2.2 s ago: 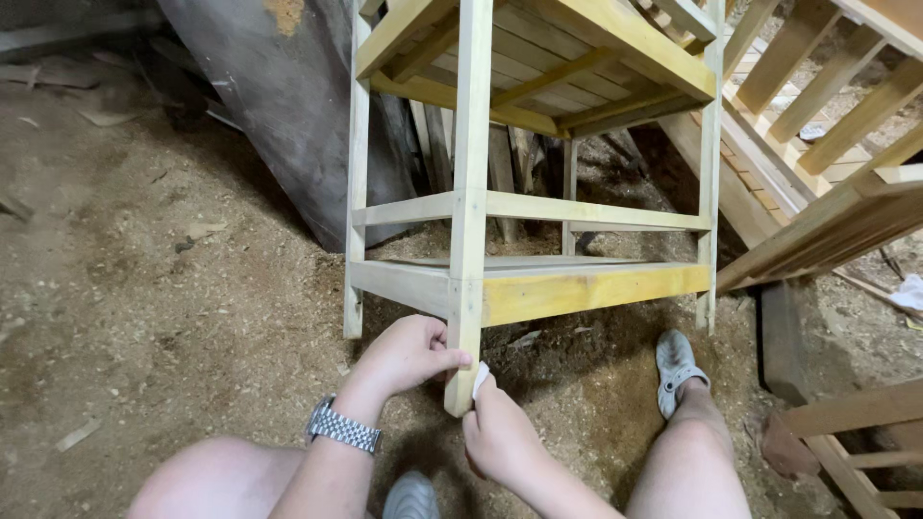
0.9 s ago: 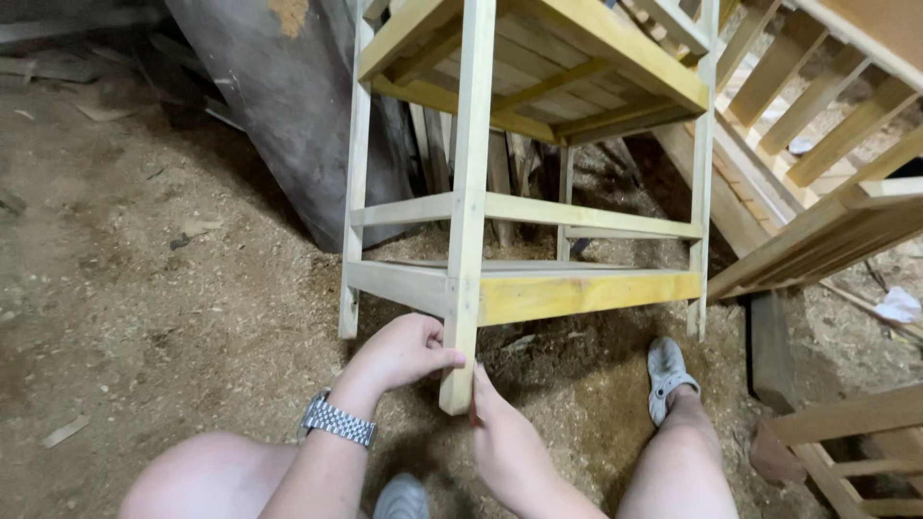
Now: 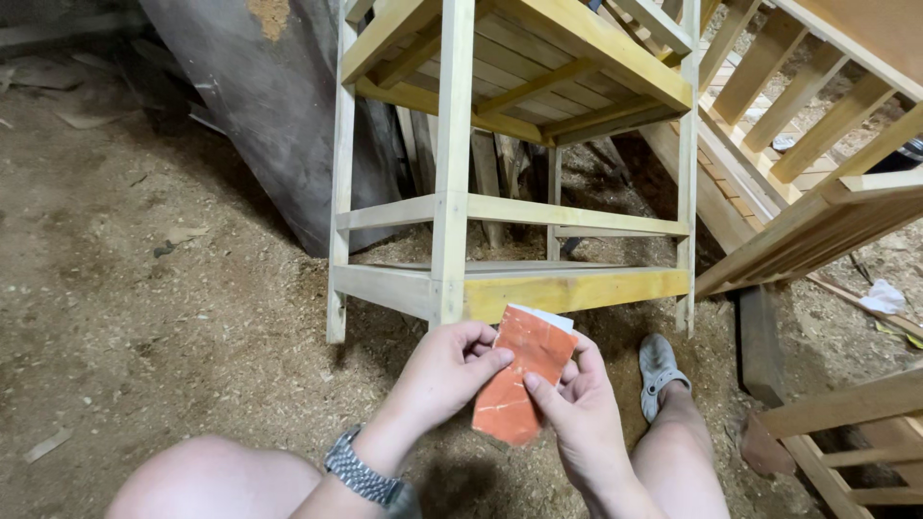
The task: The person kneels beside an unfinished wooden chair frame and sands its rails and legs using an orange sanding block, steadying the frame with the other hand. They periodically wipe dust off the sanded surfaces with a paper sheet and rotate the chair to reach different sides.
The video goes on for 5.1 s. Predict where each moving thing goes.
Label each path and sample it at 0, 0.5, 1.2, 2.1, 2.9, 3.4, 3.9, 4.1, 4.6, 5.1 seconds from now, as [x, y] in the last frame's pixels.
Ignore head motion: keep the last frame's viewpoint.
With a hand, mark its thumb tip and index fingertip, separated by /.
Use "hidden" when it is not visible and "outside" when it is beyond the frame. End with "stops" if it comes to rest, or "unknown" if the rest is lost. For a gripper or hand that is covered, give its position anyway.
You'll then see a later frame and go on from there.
orange folded sandpaper: [522, 375] [528, 369] [540, 381] [461, 386] [448, 399] [438, 393] [443, 361] [451, 416] [444, 407] [438, 372]
left hand: [511, 355]/[510, 356] [515, 365]/[515, 365] [519, 355]/[511, 351] [433, 337]/[414, 282] [428, 322]/[432, 274] [421, 298]/[438, 276] [426, 294]/[437, 280] stops
right hand: [534, 376]/[548, 333] [544, 374]/[578, 327] [546, 377]/[528, 354] [457, 407]/[458, 364] [454, 408]/[433, 366] [465, 408]/[436, 369] [464, 396]/[445, 355] [466, 421]/[449, 377] [462, 419]/[452, 371] [455, 388]/[449, 343]

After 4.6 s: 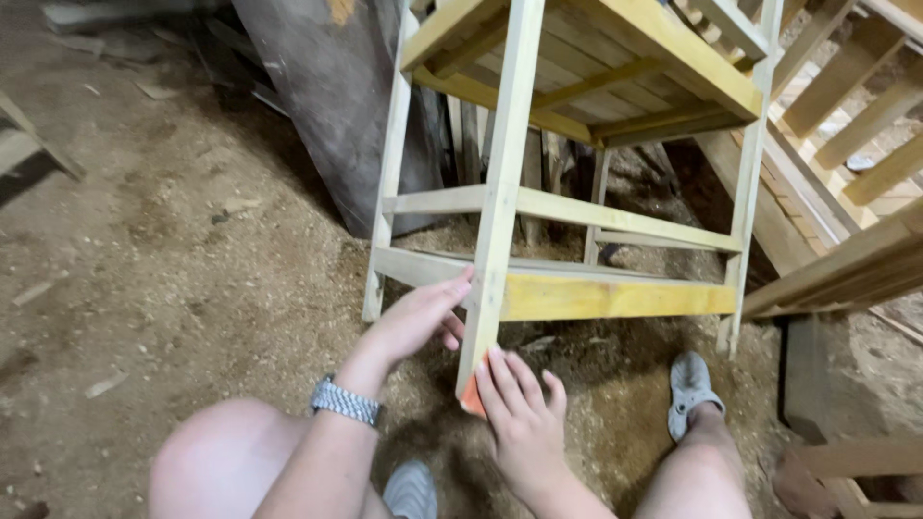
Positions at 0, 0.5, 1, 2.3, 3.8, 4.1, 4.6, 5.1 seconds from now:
orange folded sandpaper: [473, 395] [470, 360] [471, 343] [501, 375] [448, 326] [468, 339] [467, 326] [411, 275]
left hand: [466, 285]/[475, 272] [468, 281]/[481, 273] [472, 282]/[480, 275] [474, 287]/[478, 271] [439, 323]/[446, 327] [470, 366]/[460, 340] [468, 341]/[474, 356] [424, 286]/[428, 301]
right hand: [489, 408]/[484, 360] [485, 378]/[483, 332] [493, 370]/[487, 322] [510, 366]/[492, 347] [514, 304]/[529, 266] stops

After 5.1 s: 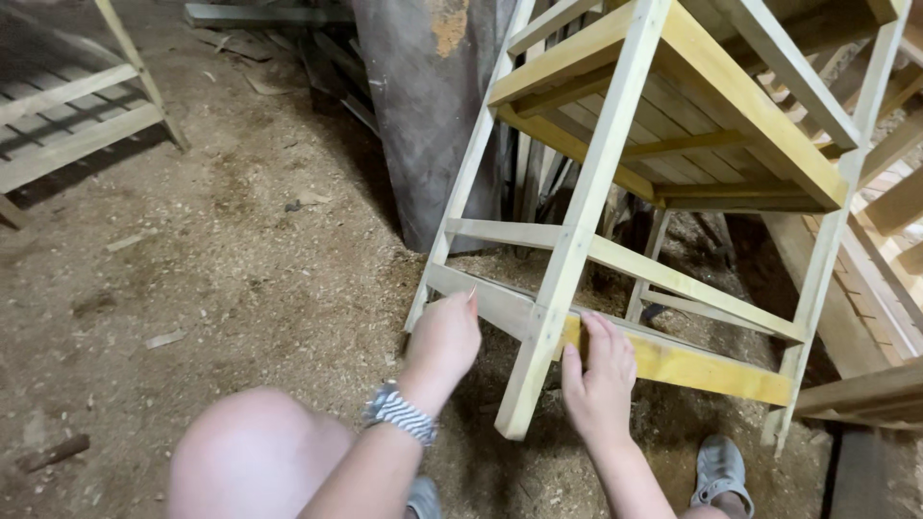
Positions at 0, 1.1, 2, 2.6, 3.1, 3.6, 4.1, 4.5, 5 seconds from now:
wooden tiered frame: [632, 202] [624, 195] [610, 168] [607, 175] [602, 176] [594, 171] stops
orange folded sandpaper: [470, 296] [493, 288] [506, 301] [459, 282] [457, 290] [460, 291] [459, 283] [444, 274] [455, 270]
left hand: [482, 308]/[481, 324] [492, 318]/[508, 288] [482, 299]/[498, 289] [460, 296]/[469, 277] [456, 303]/[463, 287] [455, 306]/[463, 287] [453, 303]/[460, 286] [445, 291]/[449, 266] [447, 283]/[459, 272]
right hand: [569, 348]/[587, 314] [563, 320]/[579, 289] [507, 312]/[512, 292] [490, 337]/[499, 317] [489, 341]/[496, 315] [484, 335]/[504, 319] [485, 332]/[503, 324] [486, 327]/[501, 320] [488, 325]/[500, 319]

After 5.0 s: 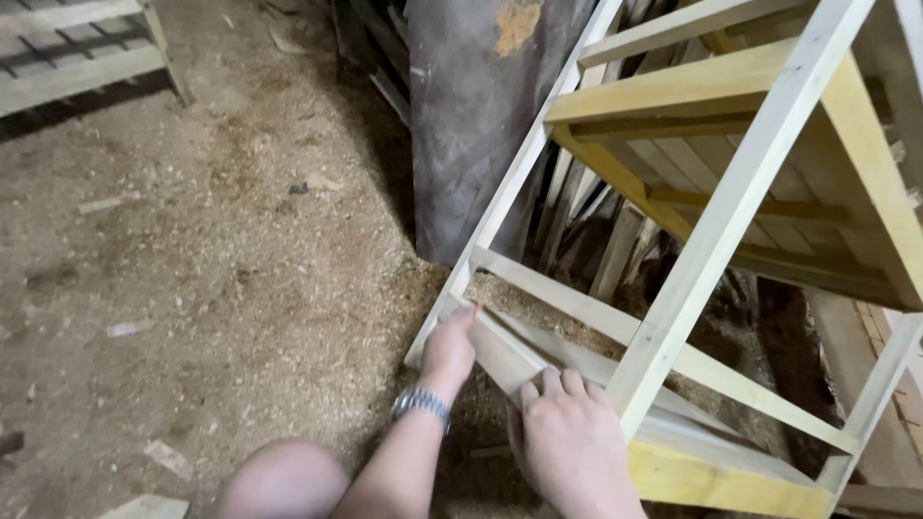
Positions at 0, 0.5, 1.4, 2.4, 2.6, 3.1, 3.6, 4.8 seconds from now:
wooden tiered frame: [695, 242] [691, 239] [681, 240] [681, 252] [690, 244] [693, 249] [691, 257] [722, 258]
orange folded sandpaper: [476, 310] [475, 323] hidden [449, 327] [444, 321] [447, 329] [462, 353] [507, 366]
left hand: [465, 325]/[480, 312] [478, 333]/[493, 325] [462, 355]/[473, 326] [451, 322]/[453, 311] [448, 315]/[450, 300] [452, 327]/[454, 310] [464, 356]/[467, 339] [506, 369]/[514, 376]
right hand: [517, 412]/[533, 405] [515, 419]/[528, 397] [513, 418]/[525, 392] [511, 414]/[524, 396] [516, 413]/[527, 393] [520, 411]/[529, 393] [515, 412]/[526, 396] [515, 396]/[524, 379]

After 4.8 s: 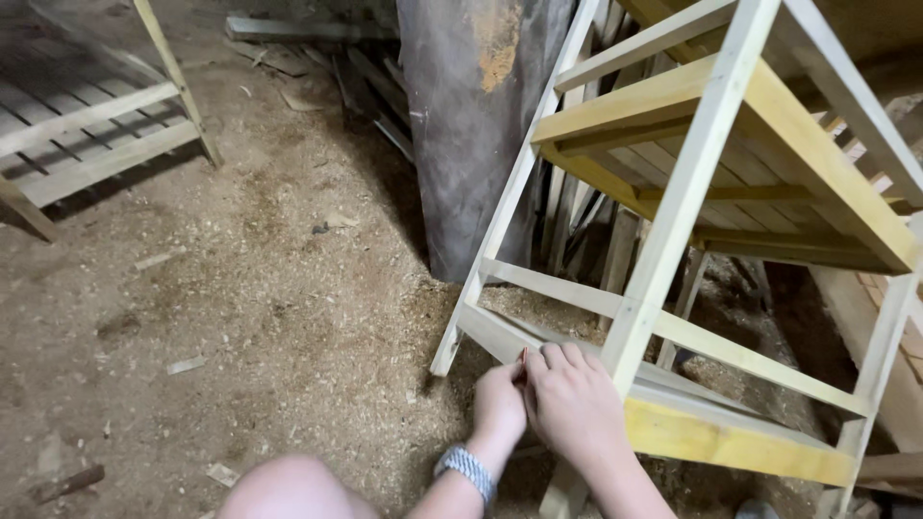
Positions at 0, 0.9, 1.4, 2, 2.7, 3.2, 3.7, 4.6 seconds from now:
wooden tiered frame: [685, 238] [791, 247] [789, 248] [780, 243] [762, 223] [739, 215] [743, 216] [724, 211]
orange folded sandpaper: [522, 360] [644, 373] [664, 389] [668, 391] [659, 407] [618, 307] [650, 222] [602, 283]
left hand: [521, 363]/[530, 369] [625, 366]/[635, 313] [633, 377]/[659, 340] [638, 379]/[663, 343] [645, 385]/[657, 370] [621, 349]/[613, 345] [609, 371]/[590, 350] [553, 412]/[538, 382]
right hand: [527, 377]/[534, 362] [594, 419]/[585, 404] [647, 435]/[614, 424] [646, 433]/[619, 430] [660, 406]/[651, 374] [599, 315]/[646, 270] [621, 246]/[643, 197] [576, 302]/[644, 241]

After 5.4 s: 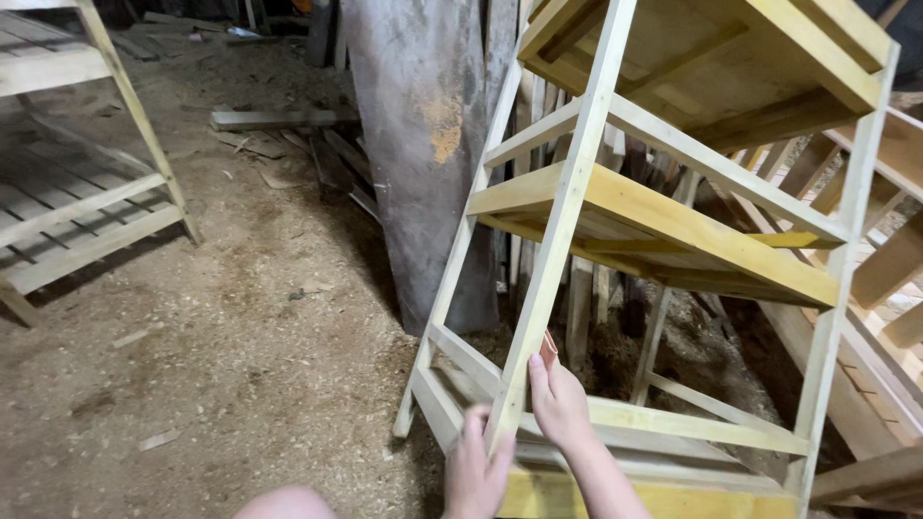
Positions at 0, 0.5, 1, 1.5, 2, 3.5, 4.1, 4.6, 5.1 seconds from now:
wooden tiered frame: [637, 259] [639, 261] [633, 254] [627, 260] [622, 261] [612, 260] [613, 260] [619, 261] [620, 264]
orange folded sandpaper: [548, 350] [562, 359] [566, 353] [504, 362] [483, 350] [451, 339] [467, 344] [469, 344] [457, 352]
left hand: [505, 429]/[490, 410] [536, 345]/[517, 311] [540, 330]/[541, 318] [490, 372]/[513, 359] [474, 357]/[484, 351] [444, 351]/[464, 339] [454, 347]/[475, 344] [460, 347]/[480, 342] [449, 372]/[463, 336]
right hand: [536, 357]/[539, 326] [561, 366]/[556, 343] [586, 354]/[574, 332] [544, 367]/[574, 333] [546, 378]/[574, 348] [527, 392]/[528, 362] [520, 392]/[521, 358] [515, 391]/[516, 358] [512, 387]/[515, 355]

